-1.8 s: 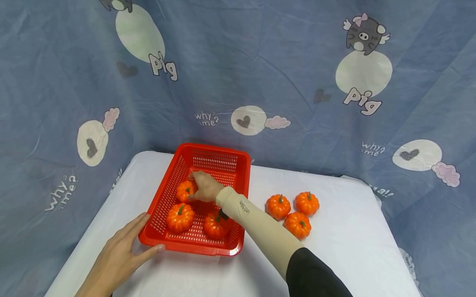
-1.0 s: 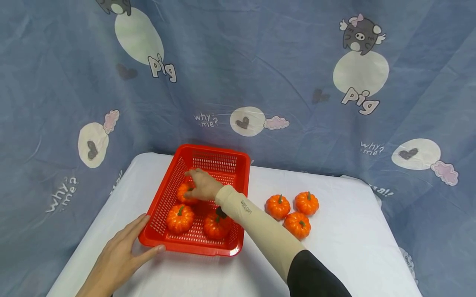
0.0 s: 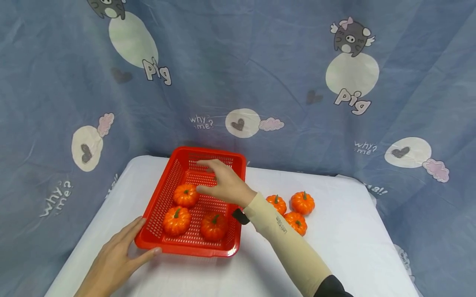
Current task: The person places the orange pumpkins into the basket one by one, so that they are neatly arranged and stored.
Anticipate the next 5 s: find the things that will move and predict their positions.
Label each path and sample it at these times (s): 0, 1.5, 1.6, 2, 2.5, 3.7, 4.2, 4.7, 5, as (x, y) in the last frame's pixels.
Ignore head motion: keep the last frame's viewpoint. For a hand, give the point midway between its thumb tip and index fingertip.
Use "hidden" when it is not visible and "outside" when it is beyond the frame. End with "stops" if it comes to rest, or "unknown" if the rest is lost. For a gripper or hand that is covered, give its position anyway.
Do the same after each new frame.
small orange pumpkin: (295, 224) (295, 224) (295, 224) (295, 224) (295, 224) (294, 224) (304, 220) (309, 212) (307, 204)
right hand: (191, 175) (256, 184) (258, 186) (281, 191) (291, 211) (287, 222) (298, 218) (302, 210) (300, 204)

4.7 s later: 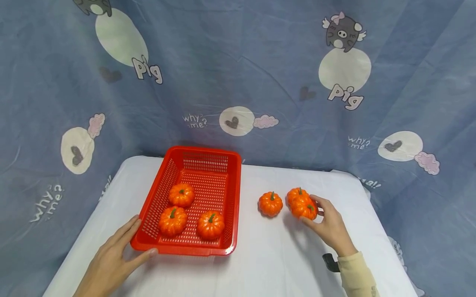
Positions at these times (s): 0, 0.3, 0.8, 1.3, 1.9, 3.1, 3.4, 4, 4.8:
small orange pumpkin: (304, 209) (302, 201) (292, 193) (281, 186) (263, 182) (233, 178) (228, 179) (219, 188) (214, 197)
right hand: (297, 206) (295, 200) (284, 193) (274, 186) (257, 181) (226, 177) (219, 177) (209, 188) (205, 197)

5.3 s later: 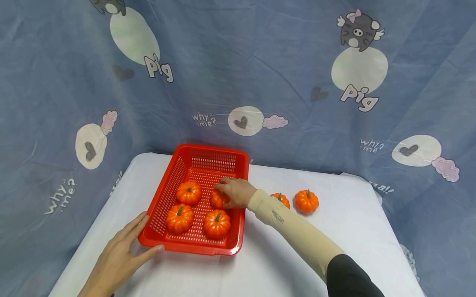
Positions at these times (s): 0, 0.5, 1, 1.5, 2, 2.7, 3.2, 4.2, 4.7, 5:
right hand: (212, 197) (210, 191) (216, 181) (243, 176) (268, 176) (297, 178) (302, 191) (299, 199) (299, 197) (299, 194)

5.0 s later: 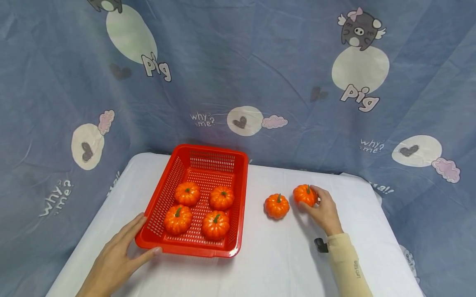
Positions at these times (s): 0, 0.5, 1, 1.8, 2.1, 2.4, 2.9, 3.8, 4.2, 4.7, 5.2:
small orange pumpkin: (305, 196) (302, 187) (290, 180) (264, 176) (257, 171) (245, 167) (226, 156) (193, 157) (188, 160) (184, 161) (187, 166)
right hand: (298, 194) (294, 186) (283, 179) (256, 175) (249, 169) (237, 166) (218, 155) (186, 156) (181, 159) (177, 159) (180, 164)

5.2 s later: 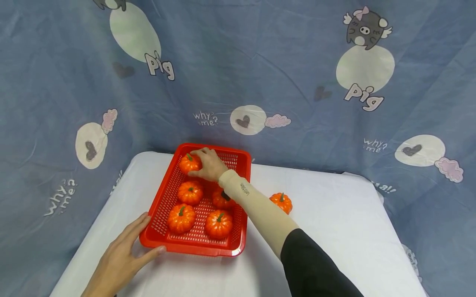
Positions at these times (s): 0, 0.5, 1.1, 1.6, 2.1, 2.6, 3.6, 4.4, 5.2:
right hand: (183, 163) (186, 165) (188, 169) (187, 165) (184, 160) (188, 159) (218, 157) (246, 162) (271, 177)

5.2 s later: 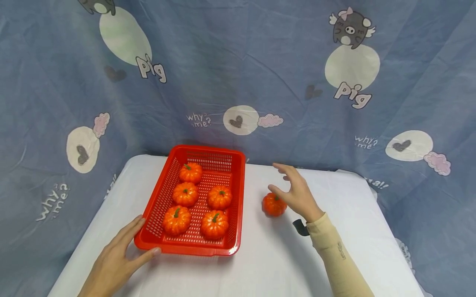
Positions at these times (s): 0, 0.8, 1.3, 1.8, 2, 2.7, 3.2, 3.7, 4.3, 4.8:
small orange pumpkin: (274, 205) (274, 205) (274, 204) (275, 202) (278, 200) (275, 192) (269, 183) (261, 175) (248, 165) (236, 160)
right hand: (264, 176) (271, 199) (268, 201) (269, 201) (272, 200) (270, 191) (265, 183) (255, 175) (243, 165) (229, 159)

